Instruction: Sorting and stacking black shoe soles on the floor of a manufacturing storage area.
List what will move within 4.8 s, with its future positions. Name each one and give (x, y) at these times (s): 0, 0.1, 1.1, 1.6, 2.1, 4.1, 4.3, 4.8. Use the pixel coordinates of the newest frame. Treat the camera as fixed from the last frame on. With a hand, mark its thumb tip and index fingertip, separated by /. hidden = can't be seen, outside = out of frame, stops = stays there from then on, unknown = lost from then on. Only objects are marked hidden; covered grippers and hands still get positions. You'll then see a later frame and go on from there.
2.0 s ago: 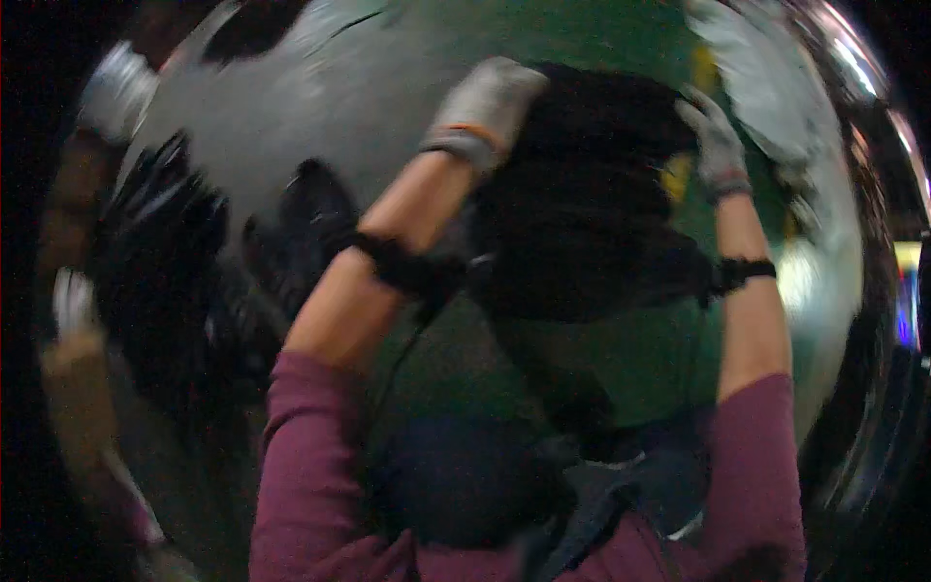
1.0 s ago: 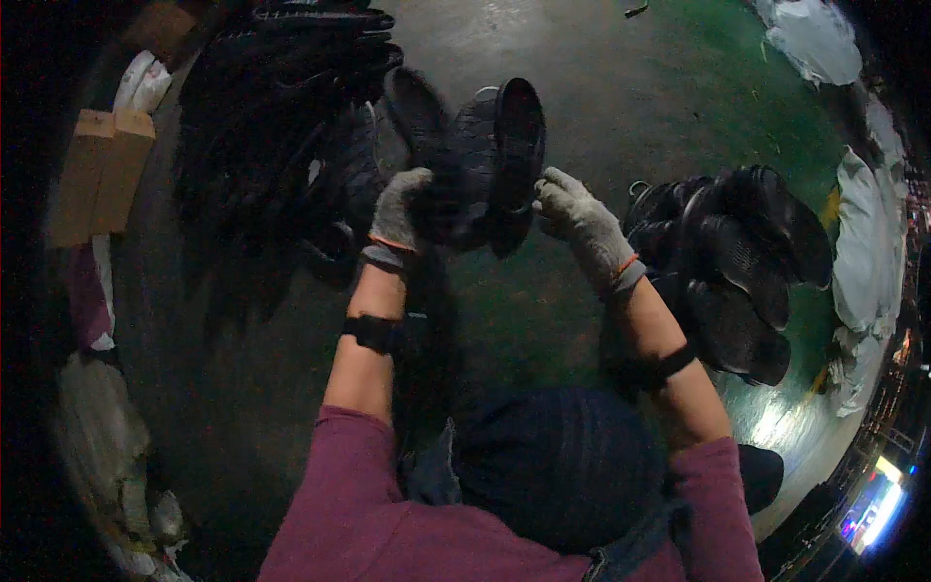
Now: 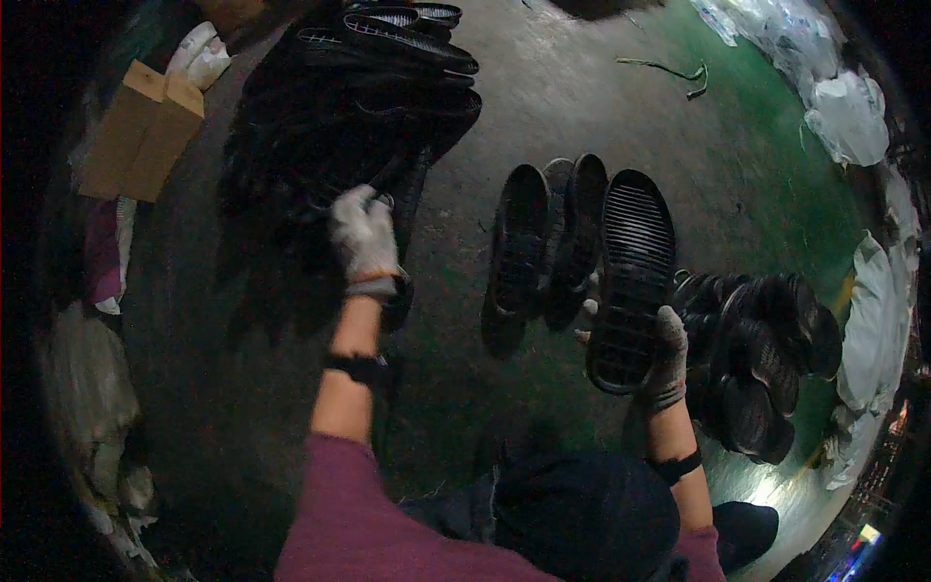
black shoe sole: (633, 281) (631, 282) (645, 319) (647, 239) (647, 241) hidden hidden hidden
black shoe sole: hidden hidden (396, 150) (485, 161) hidden hidden hidden hidden
left hand: (376, 202)/(365, 190) (333, 179)/(320, 168) (391, 196)/(386, 151) (461, 208)/(465, 180) (591, 279)/(609, 278) (251, 39)/(233, 61) (254, 40)/(242, 57) (257, 57)/(259, 66)
right hand: (673, 311)/(615, 278) (666, 308)/(605, 277) (675, 319)/(617, 300) (645, 260)/(662, 208) (619, 286)/(652, 263) (590, 312)/(580, 295) (493, 216)/(467, 204) (352, 106)/(355, 130)

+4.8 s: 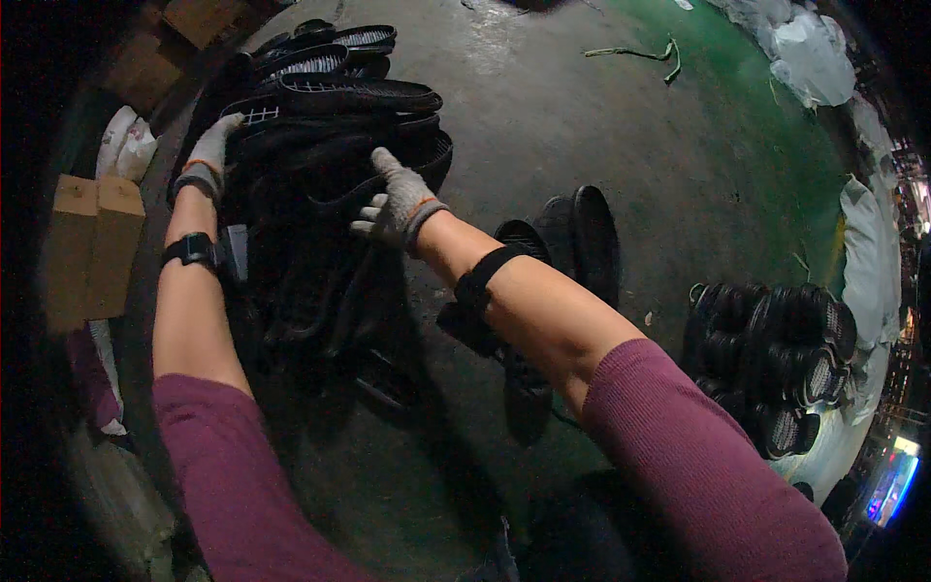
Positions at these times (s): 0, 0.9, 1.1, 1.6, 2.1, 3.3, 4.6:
black shoe sole: hidden (424, 291) (473, 303) (575, 338) (621, 320) (682, 298) (798, 452)
black shoe sole: (359, 93) (359, 93) (359, 93) (359, 93) (359, 93) hidden (495, 160)
left hand: (240, 112)/(247, 121) (410, 332)/(400, 315) (454, 356)/(409, 317) (560, 450)/(535, 409) (613, 389)/(611, 362) (651, 392)/(650, 382) (526, 195)/(479, 189)
right hand: (377, 153)/(382, 176) (606, 339)/(601, 305) (593, 388)/(584, 360) (594, 402)/(600, 367) (637, 367)/(643, 353) (680, 392)/(722, 336) (752, 518)/(745, 516)

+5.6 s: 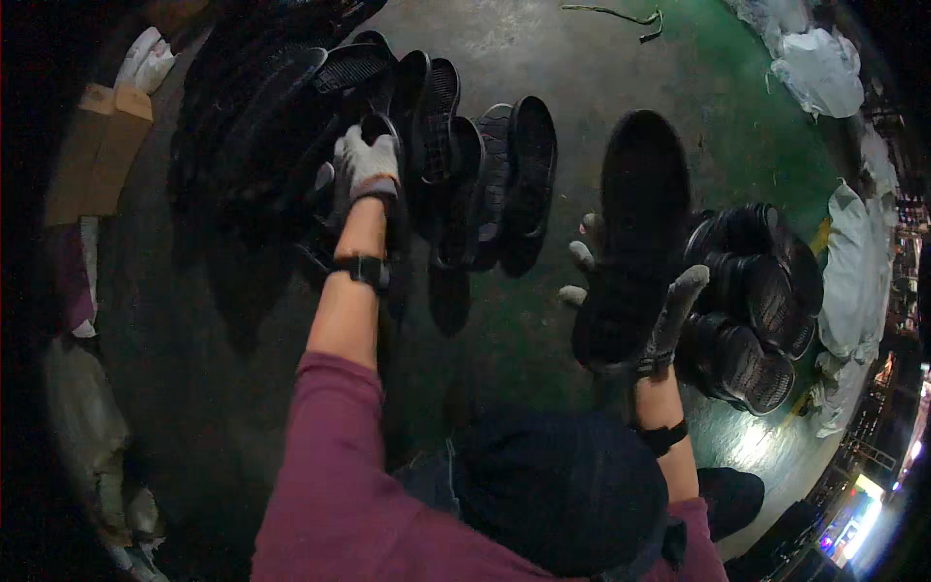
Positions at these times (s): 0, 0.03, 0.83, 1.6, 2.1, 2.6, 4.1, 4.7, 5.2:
black shoe sole: (460, 196) (460, 196) (460, 196) (460, 196) (460, 196) hidden (561, 209) (622, 150) (842, 387)
black shoe sole: (634, 240) (629, 243) (621, 216) (688, 154) (830, 360) (787, 332) (796, 332) stops
black shoe sole: (378, 153) (369, 154) (365, 217) stops
black shoe sole: (410, 109) (410, 109) (377, 106) hidden hidden hidden hidden hidden hidden
black shoe sole: (438, 121) (438, 121) (438, 121) hidden hidden hidden (523, 157) hidden hidden
left hand: (366, 146)/(352, 145) (362, 143)/(347, 146) (380, 132)/(365, 135) (584, 221)/(614, 227) (695, 383)/(741, 377) (699, 365)/(741, 350) (522, 205)/(514, 190) (558, 216)/(568, 203) (800, 276)/(823, 251)
right hand: (685, 262)/(594, 233) (692, 266)/(594, 230) (712, 214)/(599, 178) (662, 240)/(729, 204) (840, 355)/(843, 338) (792, 341)/(793, 316) (574, 238)/(569, 218) (617, 249)/(644, 205) (832, 356)/(821, 326)

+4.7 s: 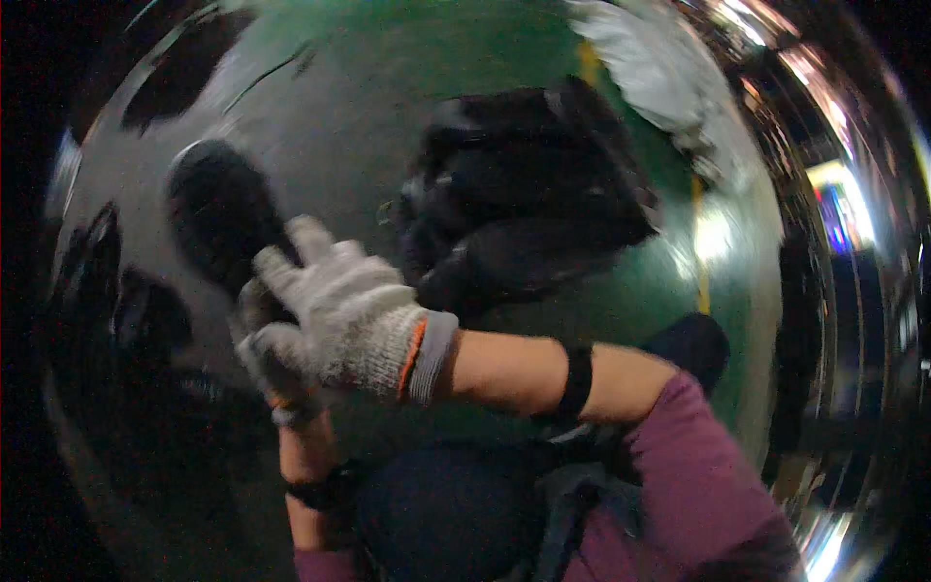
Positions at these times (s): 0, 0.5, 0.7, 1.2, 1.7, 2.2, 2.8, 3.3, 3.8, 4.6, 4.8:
black shoe sole: (237, 233) (691, 186) (586, 150) (610, 162) hidden hidden hidden hidden hidden (576, 140) (576, 140)
black shoe sole: (273, 263) (273, 263) (273, 263) (273, 263) (282, 250) (327, 226) (356, 269) (322, 305) (244, 271) (350, 213) (383, 220)
black shoe sole: (111, 378) (111, 378) (111, 378) (111, 378) (111, 378) (111, 378) (111, 374) (368, 358) stops
black shoe sole: hidden hidden hidden (137, 308) (137, 308) (137, 308) (137, 308) (130, 330) (190, 289) hidden hidden
left hand: (269, 303)/(276, 283) (473, 127)/(473, 78) (494, 128)/(499, 97) (556, 136)/(527, 129) (284, 270)/(269, 279) (303, 263)/(293, 260) (145, 409)/(114, 392) (138, 346)/(127, 338) (180, 315)/(180, 308) (304, 264)/(327, 250) (337, 219)/(350, 226)
right hand: (276, 307)/(285, 247) (614, 149)/(569, 136) (649, 138)/(615, 105) (637, 172)/(625, 164) (550, 233)/(520, 162) (344, 242)/(349, 229) (384, 276)/(385, 282) (361, 297)/(355, 301) (305, 230)/(276, 232) (356, 214)/(364, 172) (388, 195)/(415, 161)

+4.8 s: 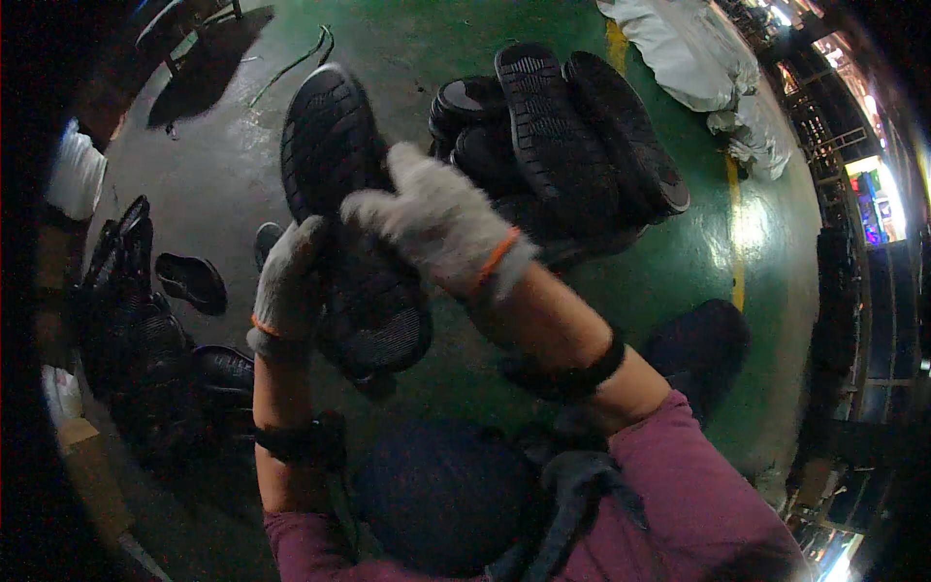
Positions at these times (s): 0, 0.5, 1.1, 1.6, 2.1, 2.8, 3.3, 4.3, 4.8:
black shoe sole: (354, 226) (430, 155) (485, 153) (507, 170) (446, 193) hidden hidden hidden hidden
black shoe sole: (367, 361) (367, 361) (367, 361) (367, 361) (367, 361) (344, 314) (342, 268) (320, 322) (341, 324)
black shoe sole: hidden hidden hidden hidden (152, 376) (161, 363) (308, 335) stops
left hand: (320, 225)/(337, 230) (369, 141)/(387, 142) (429, 124)/(443, 130) (510, 156)/(495, 161) (207, 323)/(198, 323) (155, 393)/(147, 383) (228, 372)/(217, 367) (159, 431)/(176, 446) (239, 363)/(234, 355)
right hand: (364, 198)/(396, 159) (516, 174)/(512, 119) (546, 164)/(554, 115) (570, 130)/(556, 113) (363, 326)/(353, 311) (371, 325)/(369, 295) (368, 281)/(357, 273) (354, 300)/(327, 317) (367, 301)/(343, 322)

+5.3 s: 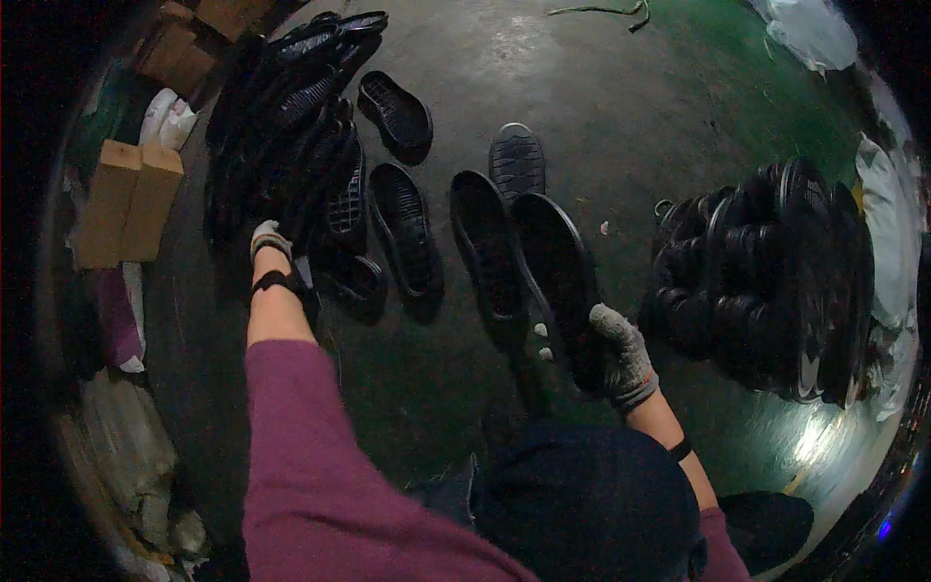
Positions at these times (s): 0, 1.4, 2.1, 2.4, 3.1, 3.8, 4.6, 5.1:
black shoe sole: (560, 291) (610, 174) (881, 336) (858, 308) hidden hidden hidden hidden
black shoe sole: hidden hidden hidden hidden (323, 167) (485, 194) (520, 157) (488, 172)
black shoe sole: hidden hidden hidden hidden hidden hidden (639, 212) (619, 193)
left hand: (267, 223)/(274, 231) (539, 237)/(581, 242) (551, 167)/(560, 146) (463, 217)/(465, 199) (315, 153)/(308, 163) (481, 247)/(495, 242) (518, 181)/(498, 183) (308, 251)/(293, 254)
right hand: (600, 308)/(567, 287) (569, 243)/(625, 194) (883, 324)/(895, 285) (863, 334)/(875, 300) (645, 379)/(621, 348) (529, 217)/(503, 218) (644, 224)/(643, 219) (695, 205)/(612, 176)

